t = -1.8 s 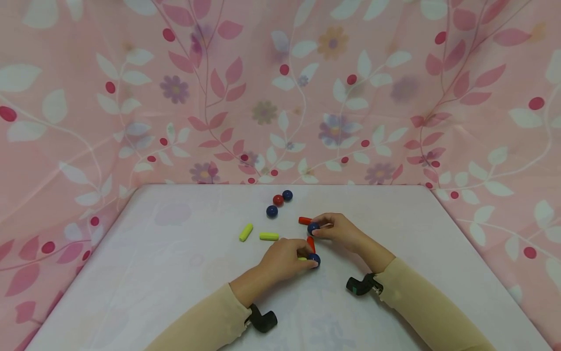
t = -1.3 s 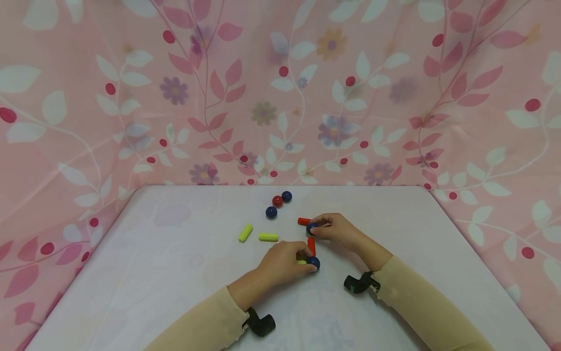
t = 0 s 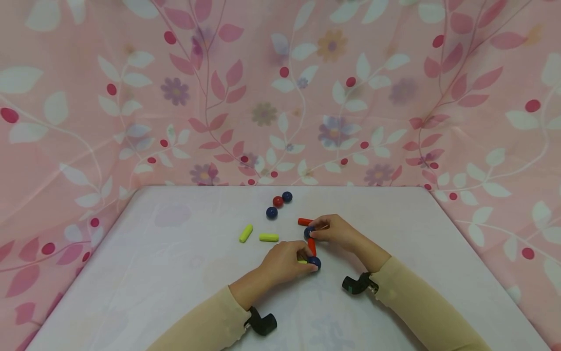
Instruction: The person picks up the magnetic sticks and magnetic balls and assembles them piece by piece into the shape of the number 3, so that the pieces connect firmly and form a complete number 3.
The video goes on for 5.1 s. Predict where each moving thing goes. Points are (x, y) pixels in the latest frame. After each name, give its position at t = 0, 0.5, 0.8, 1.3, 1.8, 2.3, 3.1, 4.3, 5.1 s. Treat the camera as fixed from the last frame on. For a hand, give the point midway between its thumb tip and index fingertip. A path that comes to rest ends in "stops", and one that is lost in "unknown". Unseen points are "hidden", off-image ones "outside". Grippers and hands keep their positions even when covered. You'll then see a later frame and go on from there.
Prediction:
left hand: (313, 266) (312, 266) (311, 265) (311, 266) (310, 266) (306, 262) (298, 231) (305, 218) (307, 224)
right hand: (308, 233) (308, 233) (309, 232) (312, 233) (314, 240) (313, 246) stops

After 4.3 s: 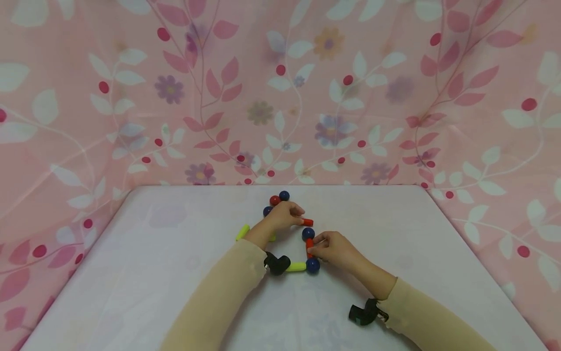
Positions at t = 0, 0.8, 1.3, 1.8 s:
red magnetic stick: (306, 222) (304, 221) (306, 214) (306, 208)

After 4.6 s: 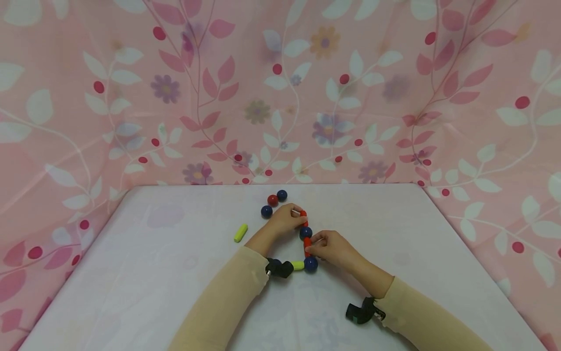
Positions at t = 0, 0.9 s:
left hand: (303, 216) (284, 209)

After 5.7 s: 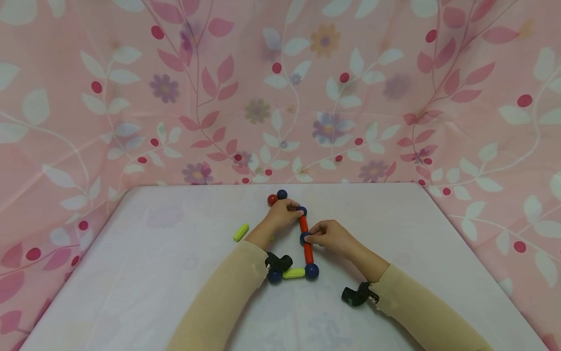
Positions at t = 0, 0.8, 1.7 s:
left hand: (300, 210) (300, 210) (281, 214)

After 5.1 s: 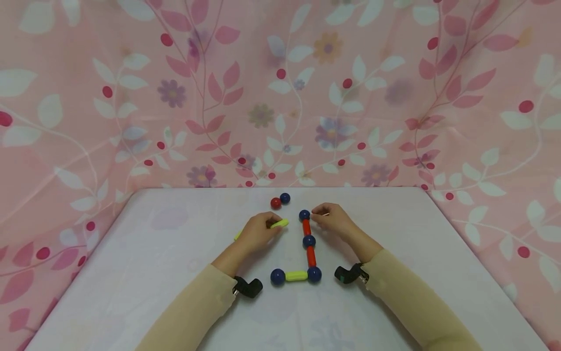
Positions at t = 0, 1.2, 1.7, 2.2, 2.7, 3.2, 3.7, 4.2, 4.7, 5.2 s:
yellow magnetic stick: (280, 224) (286, 215) (289, 216) stops
left hand: (280, 226) (286, 217) (289, 217) (290, 218) (290, 217) (289, 217) (285, 217) (274, 208) (274, 203) (276, 201)

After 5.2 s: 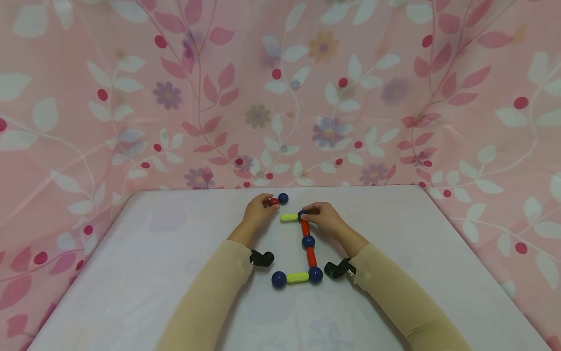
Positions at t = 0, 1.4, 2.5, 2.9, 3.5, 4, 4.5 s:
red magnetic ball: (273, 203) (271, 211) (274, 218) stops
left hand: (274, 201) (269, 211) (273, 219) (273, 218) (274, 215) (268, 217) (258, 223)

